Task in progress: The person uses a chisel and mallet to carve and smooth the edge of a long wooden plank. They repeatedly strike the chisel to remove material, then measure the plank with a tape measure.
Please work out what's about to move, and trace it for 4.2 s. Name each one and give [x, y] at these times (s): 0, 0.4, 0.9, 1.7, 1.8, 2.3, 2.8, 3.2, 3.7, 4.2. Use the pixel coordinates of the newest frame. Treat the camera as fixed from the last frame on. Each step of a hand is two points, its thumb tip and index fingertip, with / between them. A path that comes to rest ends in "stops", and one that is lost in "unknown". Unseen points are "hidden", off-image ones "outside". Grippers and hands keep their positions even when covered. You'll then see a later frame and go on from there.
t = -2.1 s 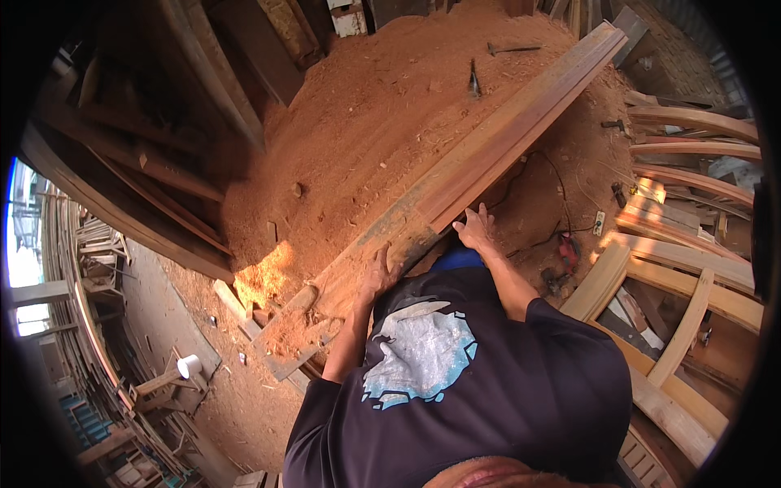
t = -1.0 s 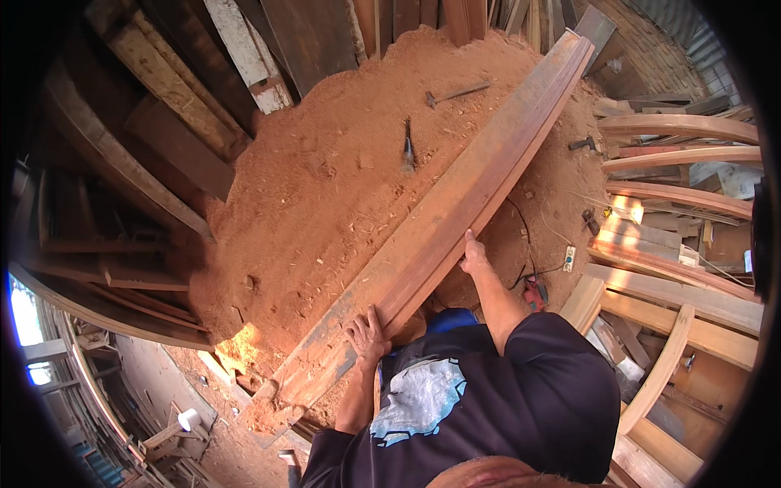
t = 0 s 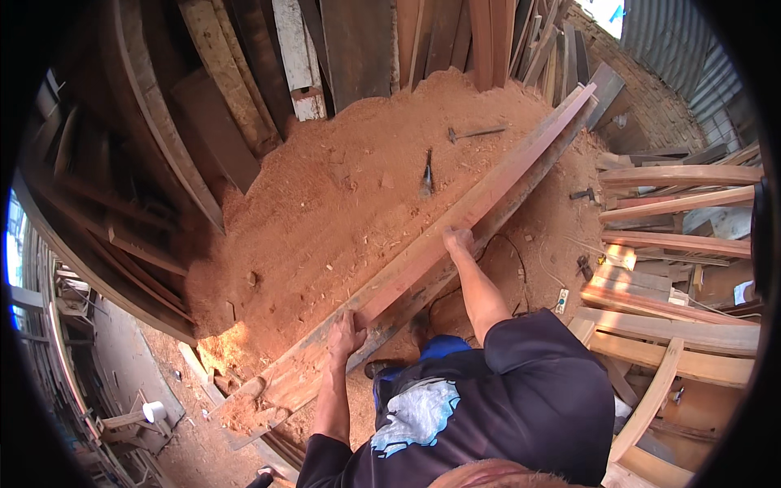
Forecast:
long reddish wooden plank: [478, 207] [469, 217] [431, 253] [417, 272] [417, 274] [412, 272] [411, 273] [409, 273] [408, 273] [412, 265]
left hand: [363, 329]/[353, 312] [365, 324]/[351, 309] [372, 324]/[357, 312] [369, 330]/[354, 317] [368, 332]/[353, 317] [363, 333]/[350, 319] [360, 333]/[351, 320] [359, 335]/[351, 320] [360, 330]/[343, 317] [352, 316]/[328, 296]
right hand: [446, 224]/[461, 234] [455, 239]/[467, 240] [432, 299]/[449, 265] [443, 297]/[440, 279] [449, 294]/[445, 276] [451, 291]/[449, 274] [450, 291]/[448, 272] [451, 291]/[450, 273] [450, 285]/[452, 267] [432, 300]/[450, 272]

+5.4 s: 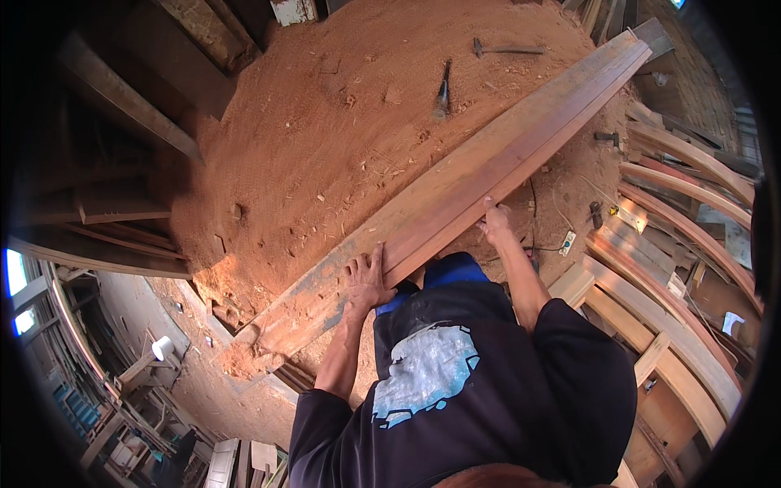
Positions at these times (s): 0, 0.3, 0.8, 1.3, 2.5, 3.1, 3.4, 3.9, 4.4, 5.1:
long reddish wooden plank: [519, 163] [519, 146] [514, 134] [547, 112] [538, 108] stops
wood-handled chisel: [443, 93] [443, 93] [443, 93] [443, 93] [443, 93] [506, 104] [577, 168] [615, 155] [615, 131] [591, 119]
left hand: [391, 290]/[378, 241] [385, 273]/[370, 228] [376, 257]/[360, 226] [466, 184]/[449, 148] [450, 122]/[441, 106] [510, 100]/[511, 101] [594, 158]/[589, 159] [620, 165]/[634, 153] [621, 165]/[630, 165] [545, 109]/[537, 100]
right hand: [485, 197]/[484, 201] [450, 198]/[450, 195] [451, 244]/[455, 234] [534, 143]/[540, 140] [584, 155]/[584, 155] [560, 162]/[570, 146] [570, 152]/[576, 139] [598, 141]/[599, 135] [614, 127]/[602, 124] [593, 116]/[590, 122]

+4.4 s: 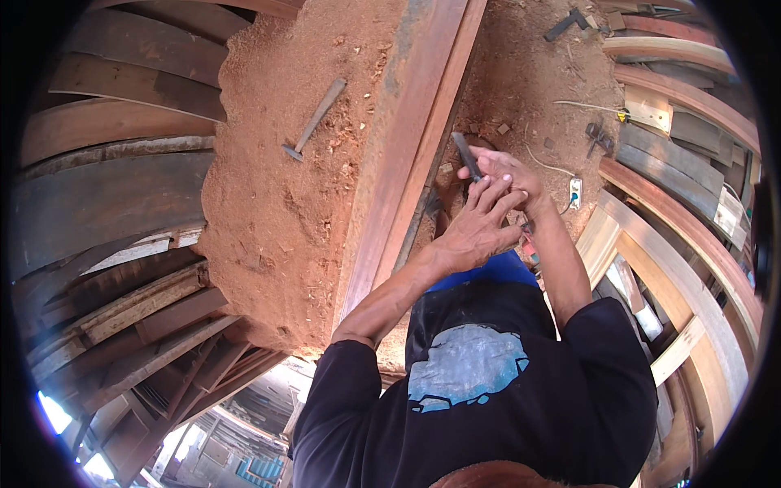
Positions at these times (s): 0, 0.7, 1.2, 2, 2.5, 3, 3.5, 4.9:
wood-handled chisel: [478, 174] [462, 130] [461, 130] [448, 147] [434, 183] [474, 213] [431, 147] [452, 77]
left hand: [500, 239]/[515, 235] [384, 183]/[374, 171] [384, 182]/[375, 172] [383, 183]/[373, 170] [382, 182]/[367, 166] [470, 260]/[497, 242] [464, 142]/[449, 130] [482, 65]/[475, 61]
right hand: [479, 158]/[464, 157] [459, 128]/[464, 133] [456, 127]/[466, 134] [443, 148]/[452, 152] [434, 191]/[440, 189] [476, 177]/[467, 178] [421, 190]/[430, 186] [436, 107]/[443, 105]

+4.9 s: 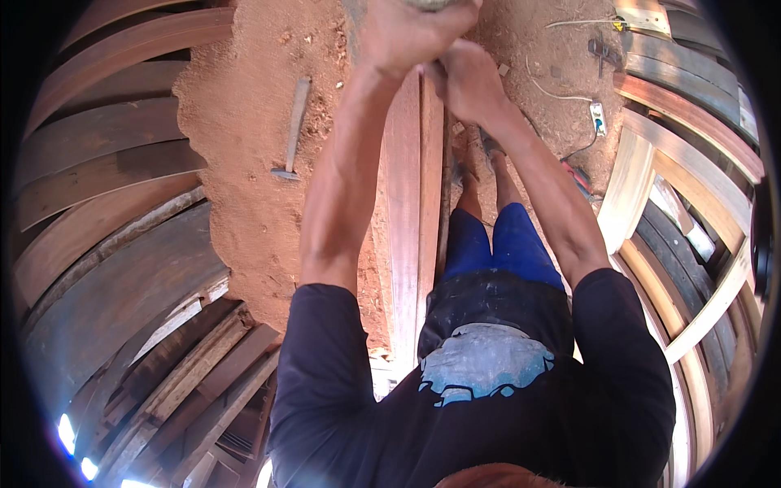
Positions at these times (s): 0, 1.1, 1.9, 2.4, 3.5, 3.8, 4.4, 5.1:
wood-handled chisel: [430, 30] [476, 28] [461, 30] [461, 57] [459, 132] [465, 222] [491, 118] [494, 53]
left hand: [464, 0]/outside [396, 132]/[369, 113] [390, 127]/[375, 114] [379, 127]/[367, 111] [369, 132]/[359, 114] [369, 130]/[357, 114] [395, 167]/[359, 160] [387, 177]/[366, 174]
right hand: [424, 74]/[432, 68] [481, 29]/[481, 32] [462, 38]/[472, 40] [463, 62]/[470, 64] [468, 146]/[469, 141] [462, 226]/[466, 221] [490, 124]/[499, 120] [483, 69]/[487, 61]

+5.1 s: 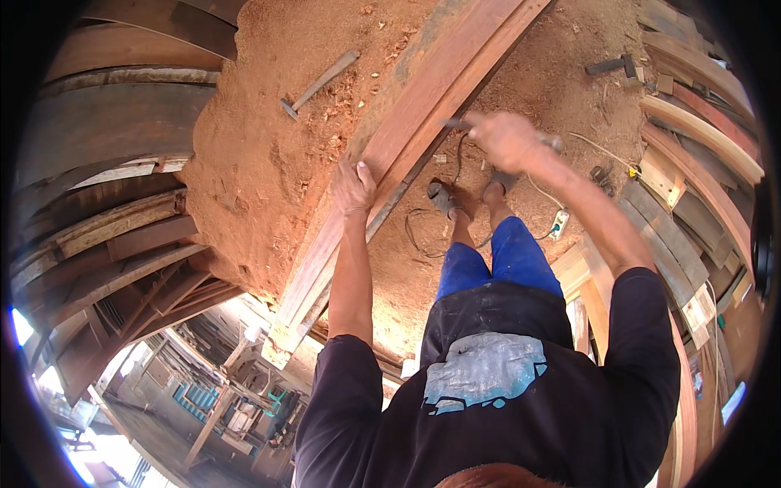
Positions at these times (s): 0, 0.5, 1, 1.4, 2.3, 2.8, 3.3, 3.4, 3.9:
wood-handled chisel: [494, 132] [505, 100] [535, 69] [536, 57] [596, 101] [631, 88] hidden hidden [628, 9]
left hand: [361, 163]/[348, 151] [362, 166]/[352, 156] [360, 167]/[353, 157] [360, 168]/[353, 160] outside outside outside stops
right hand: [478, 137]/[486, 133] [483, 104]/[496, 111] [513, 67]/[528, 79] [520, 58]/[528, 63] [588, 75]/[591, 85] [626, 65]/[622, 69] unknown

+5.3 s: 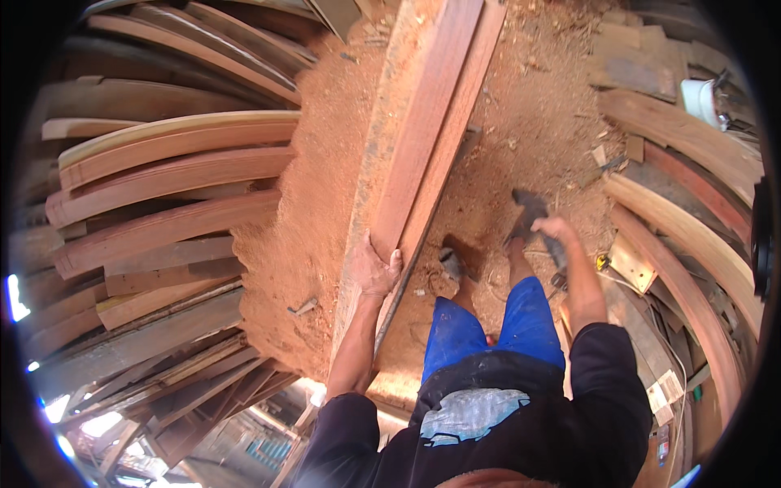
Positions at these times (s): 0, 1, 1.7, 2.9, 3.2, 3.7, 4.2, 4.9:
wood-handled chisel: [547, 234] [544, 296] [510, 268] [385, 413] [388, 428] [394, 443] [380, 458] [383, 436]
black mallet: [543, 228] [530, 285] [492, 246] [330, 384] [329, 404] [331, 471] [368, 453] [394, 435]
left hand: [399, 253]/[366, 236] [419, 253]/[382, 216] [435, 334]/[424, 314] [405, 423]/[404, 417] [394, 428]/[397, 424] [393, 441]/[396, 439] [378, 457]/[380, 454] [402, 451]/[407, 447]
right hand: [532, 227]/[541, 224] [524, 292]/[523, 294] [473, 273]/[490, 270] [322, 392]/[328, 388] [325, 411]/[330, 408] [333, 476]/[336, 470] [373, 460]/[372, 456] [390, 438]/[394, 435]

